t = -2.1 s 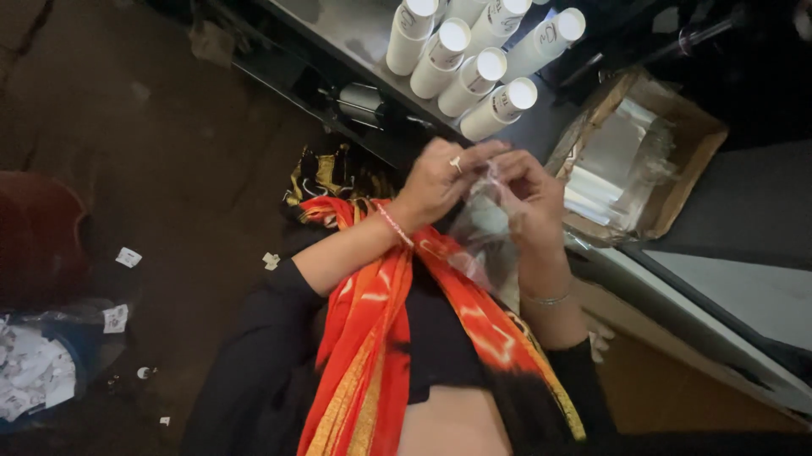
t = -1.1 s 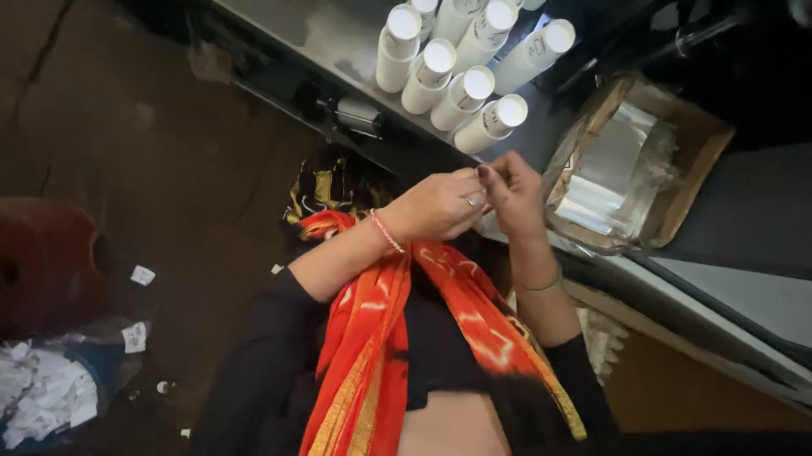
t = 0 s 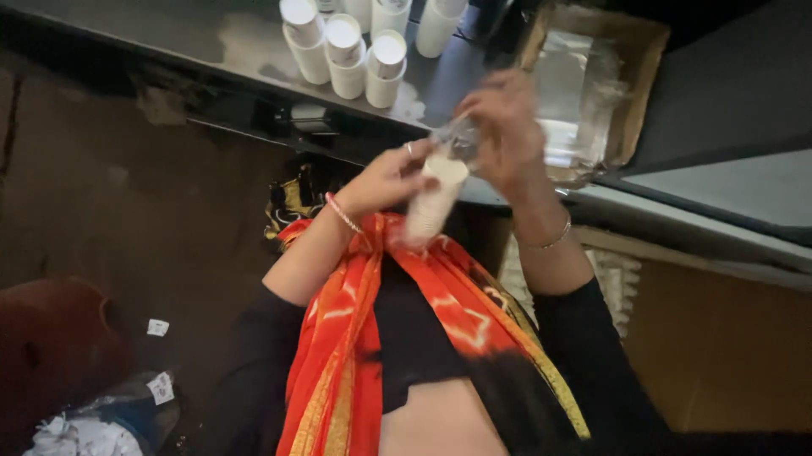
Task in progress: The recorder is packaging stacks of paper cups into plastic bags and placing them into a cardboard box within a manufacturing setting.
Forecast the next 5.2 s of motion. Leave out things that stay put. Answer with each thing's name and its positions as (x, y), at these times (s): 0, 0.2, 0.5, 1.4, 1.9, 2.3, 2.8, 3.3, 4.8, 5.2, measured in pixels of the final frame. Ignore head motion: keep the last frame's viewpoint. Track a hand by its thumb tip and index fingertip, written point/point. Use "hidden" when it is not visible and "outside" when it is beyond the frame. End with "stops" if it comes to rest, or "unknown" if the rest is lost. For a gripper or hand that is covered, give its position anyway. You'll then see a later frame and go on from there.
stack of white paper cups: (431, 200) (422, 227) (583, 260) hidden hidden hidden hidden hidden hidden hidden
stack of white paper cups: (439, 23) (439, 23) (439, 23) (439, 23) (467, 33) (438, 100) (433, 96) (433, 96) (586, 254) hidden
clear plastic bag: (438, 187) (421, 227) (583, 260) hidden hidden hidden hidden hidden hidden hidden
clear plastic bag: hidden hidden hidden (494, 172) (469, 198) (476, 190) (467, 194) (472, 169) (584, 254) hidden
left hand: (428, 168)/(439, 147) (448, 194)/(442, 179) (448, 166)/(457, 163) (455, 138)/(471, 144) (461, 164)/(452, 170) (452, 188)/(469, 179) (442, 153)/(448, 139) (456, 165)/(453, 162) (457, 158)/(459, 162) (450, 159)/(452, 162)
right hand: (456, 129)/(458, 122) (447, 219)/(458, 197) (545, 197)/(547, 194) (517, 157)/(514, 155) (494, 23)/(511, 6) (464, 107)/(477, 80) (476, 160)/(476, 160) (477, 122)/(480, 121) (557, 204)/(562, 204) (555, 101)/(558, 83)

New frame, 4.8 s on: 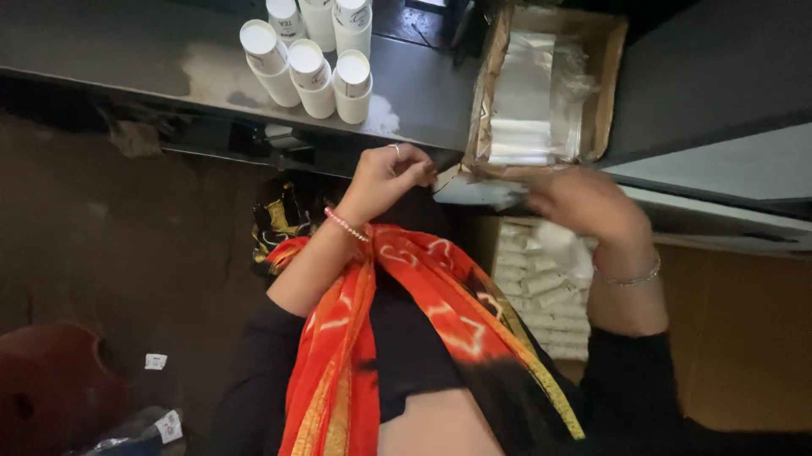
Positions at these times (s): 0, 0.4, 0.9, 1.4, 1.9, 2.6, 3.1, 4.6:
stack of white paper cups: (353, 24) (353, 24) (353, 24) (353, 24) (389, 43) (406, 101) (406, 101) (408, 215)
clear plastic bag: hidden hidden (487, 198) (417, 178) (448, 206) (458, 198) (468, 217) (414, 209)
left hand: (427, 165)/(430, 168) (422, 166)/(424, 169) (438, 141)/(453, 142) (366, 130)/(397, 150) (437, 178)/(424, 182) (428, 177)/(443, 150) (432, 181)/(426, 186) (443, 187)/(441, 166)
right hand: (531, 201)/(537, 201) (522, 100)/(523, 82) (484, 166)/(481, 157) (433, 162)/(431, 157) (405, 32)/outside (448, 164)/(442, 140) (442, 167)/(449, 169) (448, 169)/(452, 153)

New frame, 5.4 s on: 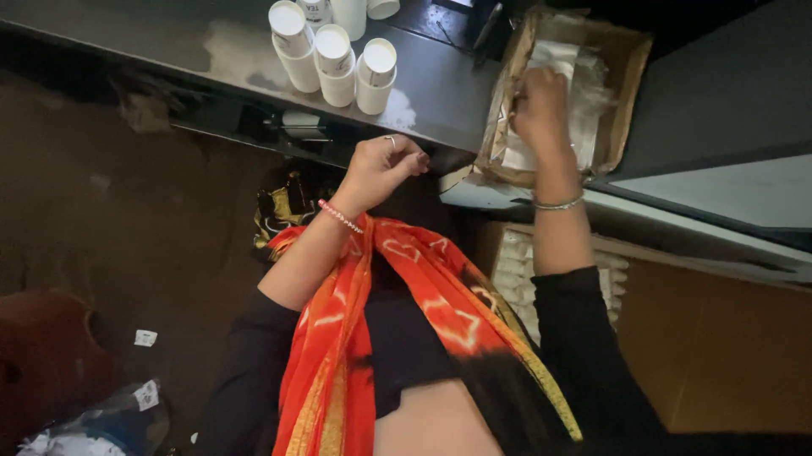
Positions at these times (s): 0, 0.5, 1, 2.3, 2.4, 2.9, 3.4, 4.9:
stack of white paper cups: (374, 76) (374, 76) (374, 76) (416, 139) (413, 165) (425, 213) (579, 283) hidden
stack of white paper cups: (383, 8) (383, 8) (383, 8) (383, 8) (383, 8) (383, 8) (383, 8) (409, 92)
clear plastic bag: hidden (483, 177) (493, 206) (454, 132) (427, 171) (439, 196) (579, 283) hidden
left hand: (419, 159)/(422, 160) (458, 145)/(464, 143) (430, 150)/(438, 135) (394, 128)/(394, 128) (396, 129)/(396, 126) (445, 185)/(451, 152) (450, 163)/(454, 159) (420, 168)/(421, 168)
right hand: (528, 99)/(524, 88) (500, 168)/(500, 164) (449, 168)/(444, 154) (432, 106)/(432, 108) (428, 107)/(428, 104) (485, 116)/(483, 118) (564, 210)/(566, 208) (413, 122)/(429, 97)

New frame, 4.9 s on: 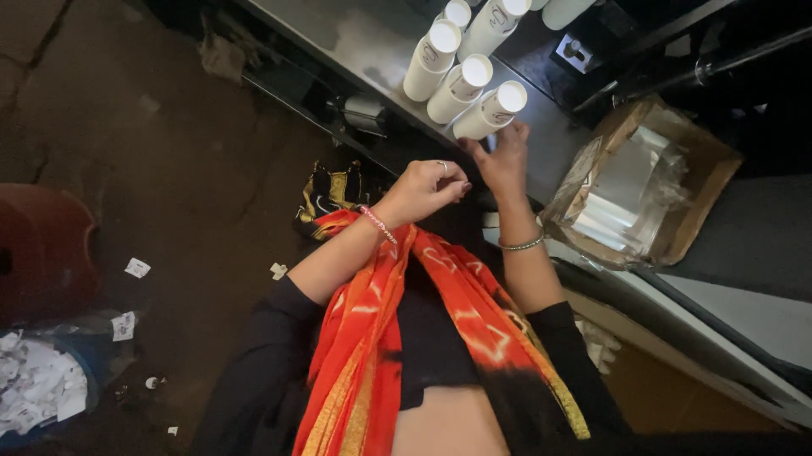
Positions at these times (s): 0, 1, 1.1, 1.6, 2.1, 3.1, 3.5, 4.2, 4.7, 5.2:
stack of white paper cups: (488, 113) (460, 105) (460, 105) (460, 105) (460, 105) (460, 105) (479, 124) (480, 225) (583, 287) hidden
clear plastic bag: hidden (614, 144) (581, 181) (514, 223) (516, 203) (492, 213) (522, 121) (487, 212) (583, 287) hidden
left hand: (464, 186)/(464, 186) (470, 174)/(472, 178) (486, 162)/(493, 165) (504, 158)/(509, 183) (502, 171)/(504, 182) (480, 180)/(475, 178) (448, 125)/(452, 124) (487, 196)/(498, 173) (485, 180)/(487, 182) (467, 173)/(471, 176)
right hand: (463, 142)/(484, 122) (610, 160)/(615, 155) (595, 170)/(599, 164) (530, 211)/(526, 210) (530, 208)/(521, 207) (494, 140)/(496, 145) (491, 100)/(488, 99) (536, 139)/(536, 143) (577, 226)/(571, 216) (597, 135)/(601, 120)

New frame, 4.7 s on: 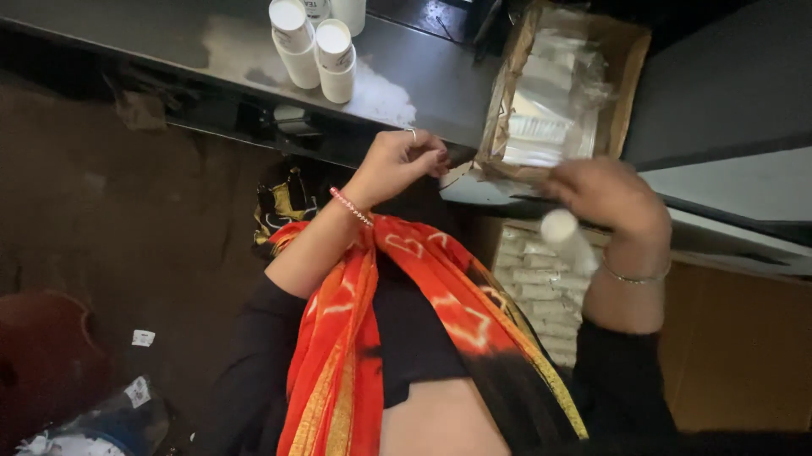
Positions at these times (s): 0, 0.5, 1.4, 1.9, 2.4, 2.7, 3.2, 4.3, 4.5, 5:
stack of white paper cups: (349, 13) (349, 13) outside (365, 2) outside (437, 36) (426, 62) (426, 62) (437, 100) (446, 195)
clear plastic bag: hidden hidden (439, 190) (417, 150) (405, 144) (403, 146) (429, 142) (500, 5) (478, 43) (447, 188)
left hand: (443, 156)/(446, 158) (425, 153)/(430, 155) (432, 149)/(425, 155) (387, 109)/(381, 110) (385, 105)/(376, 106) (378, 106)/(373, 106) (413, 136)/(426, 117) (410, 73)/(416, 70) (404, 116)/(406, 113) (443, 133)/(449, 116)
right hand: (550, 182)/(543, 173) (557, 81)/(557, 64) outside (405, 46)/outside (388, 59)/(380, 6) (419, 82)/(426, 53) (433, 122)/(435, 100) (451, 30)/(452, 27) (448, 85)/(442, 68) (467, 129)/(462, 121)

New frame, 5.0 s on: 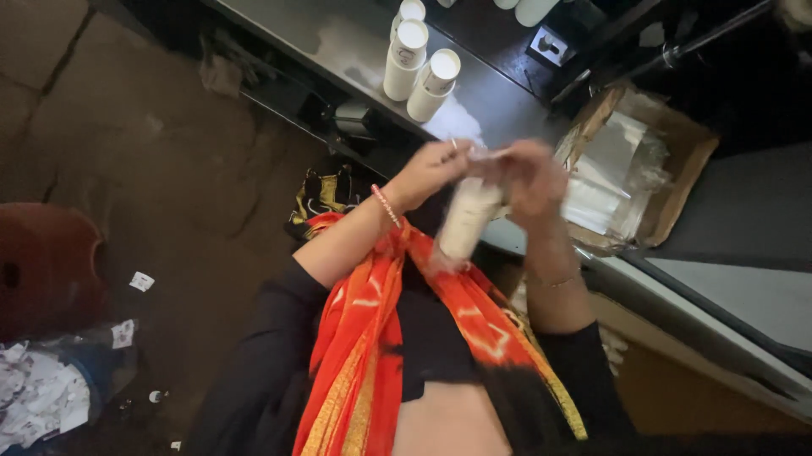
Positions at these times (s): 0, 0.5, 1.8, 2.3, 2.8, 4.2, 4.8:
stack of white paper cups: (466, 222) (545, 284) hidden hidden hidden hidden hidden
short stack of paper cups: (409, 15) (409, 15) (434, 49) hidden hidden hidden hidden
long stack of paper cups: (535, 10) (535, 10) (535, 10) (535, 10) hidden (628, 75) (666, 68)
clear plastic bag: (468, 215) (541, 285) hidden hidden hidden hidden hidden
left hand: (475, 165)/(482, 152) (462, 175)/(466, 171) (403, 67)/(401, 56) (362, 83)/(362, 75) (416, 140)/(420, 139) (523, 129)/(510, 139) (534, 116)/(524, 134)
right hand: (498, 166)/(496, 157) (554, 278)/(560, 266) (431, 65)/(445, 30) unknown

